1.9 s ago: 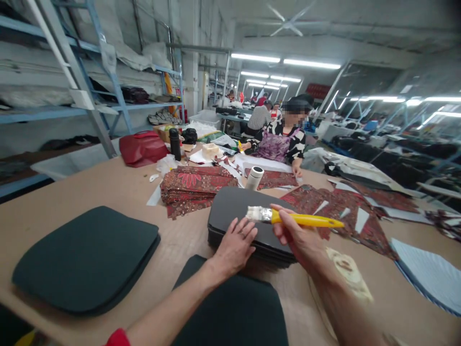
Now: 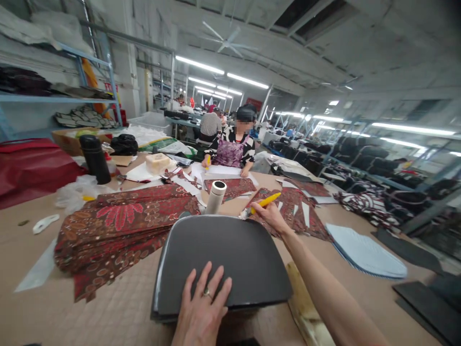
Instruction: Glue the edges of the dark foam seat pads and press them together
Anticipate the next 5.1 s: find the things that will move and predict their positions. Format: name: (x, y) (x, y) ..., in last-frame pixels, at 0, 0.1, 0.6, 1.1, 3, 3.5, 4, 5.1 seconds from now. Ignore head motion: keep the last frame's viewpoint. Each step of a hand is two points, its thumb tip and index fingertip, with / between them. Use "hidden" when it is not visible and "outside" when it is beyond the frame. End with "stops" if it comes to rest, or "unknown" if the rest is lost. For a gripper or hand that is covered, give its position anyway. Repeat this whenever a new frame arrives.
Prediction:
yellow-handled glue brush: (261, 205) (273, 208) (292, 226) outside (353, 259) outside outside outside
dark gray foam pad: (222, 261) (222, 261) (222, 261) (222, 261) (260, 230) outside outside outside
left hand: (217, 295)/(232, 282) (214, 296)/(234, 280) (223, 293)/(236, 280) (218, 293)/(225, 273) (201, 271)/(200, 261) unknown
right hand: (252, 203)/(252, 209) (266, 206)/(266, 213) (283, 220)/(279, 226) (342, 336)/(331, 319) (328, 250)/(320, 242) outside outside outside

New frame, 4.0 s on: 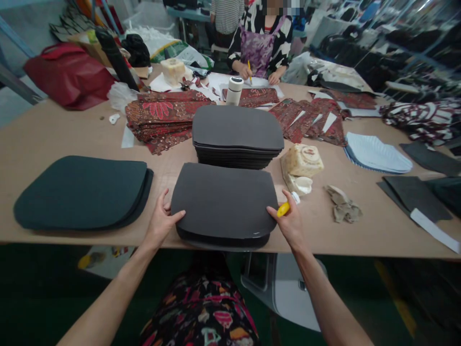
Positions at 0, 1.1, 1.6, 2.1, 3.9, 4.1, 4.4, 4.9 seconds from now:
yellow-handled glue brush: (287, 206) (274, 210) (273, 210) hidden (270, 217) (270, 215) (271, 213) (273, 211)
dark gray foam pad: (224, 201) (222, 208) (222, 208) (221, 209) (213, 217) (213, 213) (216, 207) (219, 205)
left hand: (187, 210)/(168, 190) (188, 215)/(171, 194) (188, 216)/(171, 194) (206, 217)/(212, 206) (207, 239)/(217, 220) (217, 221)/(220, 208) (235, 188)/(240, 174) (236, 190)/(240, 174)
right hand: (269, 207)/(282, 191) (262, 211)/(269, 198) (260, 211)/(267, 198) unknown

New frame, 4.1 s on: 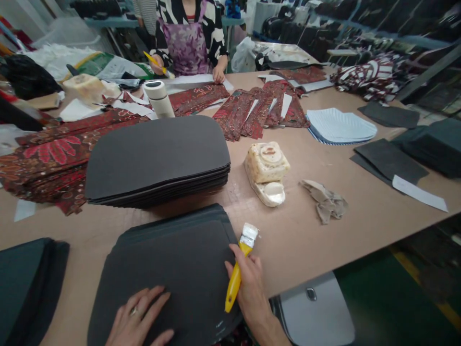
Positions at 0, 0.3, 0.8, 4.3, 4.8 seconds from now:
dark gray foam pad: (166, 286) (166, 275) (169, 270) (123, 278) (128, 278)
left hand: (167, 307)/(170, 281) (187, 238)/(189, 216) (190, 240)/(189, 215) (102, 275)/(102, 267) (105, 275)/(105, 263)
right hand: (230, 262)/(230, 247) (231, 256)/(232, 245) (233, 253)/(233, 245) unknown

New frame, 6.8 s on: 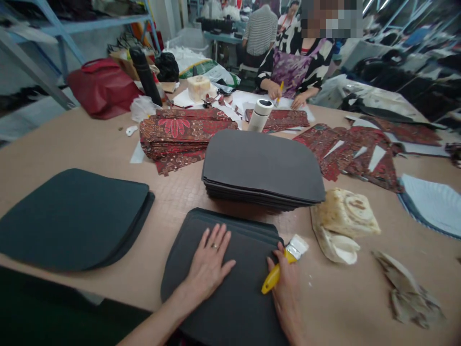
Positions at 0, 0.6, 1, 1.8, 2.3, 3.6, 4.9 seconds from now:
yellow-handled glue brush: (283, 265) (300, 286) (318, 306) (317, 335) (303, 311) (215, 280) (298, 291)
dark gray foam pad: (223, 284) (221, 275) (224, 274) (224, 264) (224, 264) (224, 264) hidden
dark green fabric panel: (73, 217) (73, 217) (73, 217) (73, 217) (73, 217) (40, 228) (222, 282)
left hand: (232, 259)/(230, 232) (225, 245)/(214, 220) (228, 245)/(215, 219) (241, 279)/(242, 251) (235, 279)/(239, 254) (61, 244)/(64, 256) (194, 333)/(207, 326)
right hand: (267, 259)/(269, 251) (284, 274)/(288, 266) (300, 290)/(304, 283) (305, 332)/(297, 321) (296, 307)/(286, 295) (191, 279)/(194, 269) (281, 285)/(283, 273)

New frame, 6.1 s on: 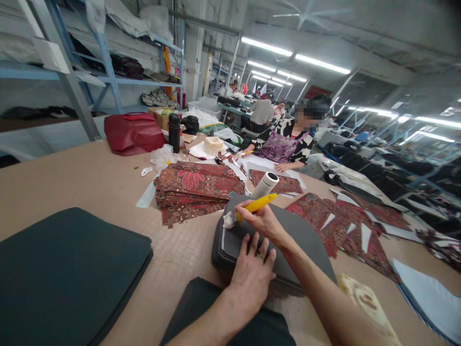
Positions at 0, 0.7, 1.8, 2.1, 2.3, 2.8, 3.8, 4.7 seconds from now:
yellow-handled glue brush: (250, 209) (263, 179) (353, 219) (350, 232) (367, 254) outside (382, 302) (374, 298)
left hand: (276, 275)/(274, 251) (278, 273)/(273, 249) (266, 258)/(280, 249) (270, 259)/(279, 248) (270, 259)/(279, 248) (274, 249)/(276, 238) (230, 228)/(240, 217) (254, 258)/(266, 240)
right hand: (237, 209)/(236, 213) (250, 178)/(252, 182) (342, 212)/(333, 216) (345, 225)/(335, 230) (361, 246)/(350, 251) (423, 342)/(402, 322) (366, 290)/(357, 293) (360, 287)/(341, 280)

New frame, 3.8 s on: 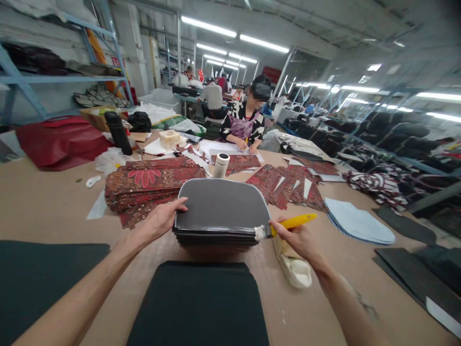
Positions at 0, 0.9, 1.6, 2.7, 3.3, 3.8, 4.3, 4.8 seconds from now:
yellow-handled glue brush: (284, 226) (275, 224) (338, 227) outside outside outside outside outside
dark gray foam pad: (222, 205) (222, 205) (236, 202) (222, 322) (207, 334) (205, 334) (206, 334) (203, 325)
left hand: (176, 211)/(187, 200) (201, 228)/(210, 211) unknown
right hand: (273, 221)/(273, 227) (264, 220)/(258, 221) (298, 238)/(313, 212) outside/(291, 343) outside/(276, 339) outside/(275, 333) outside/(274, 338) outside/(264, 322)

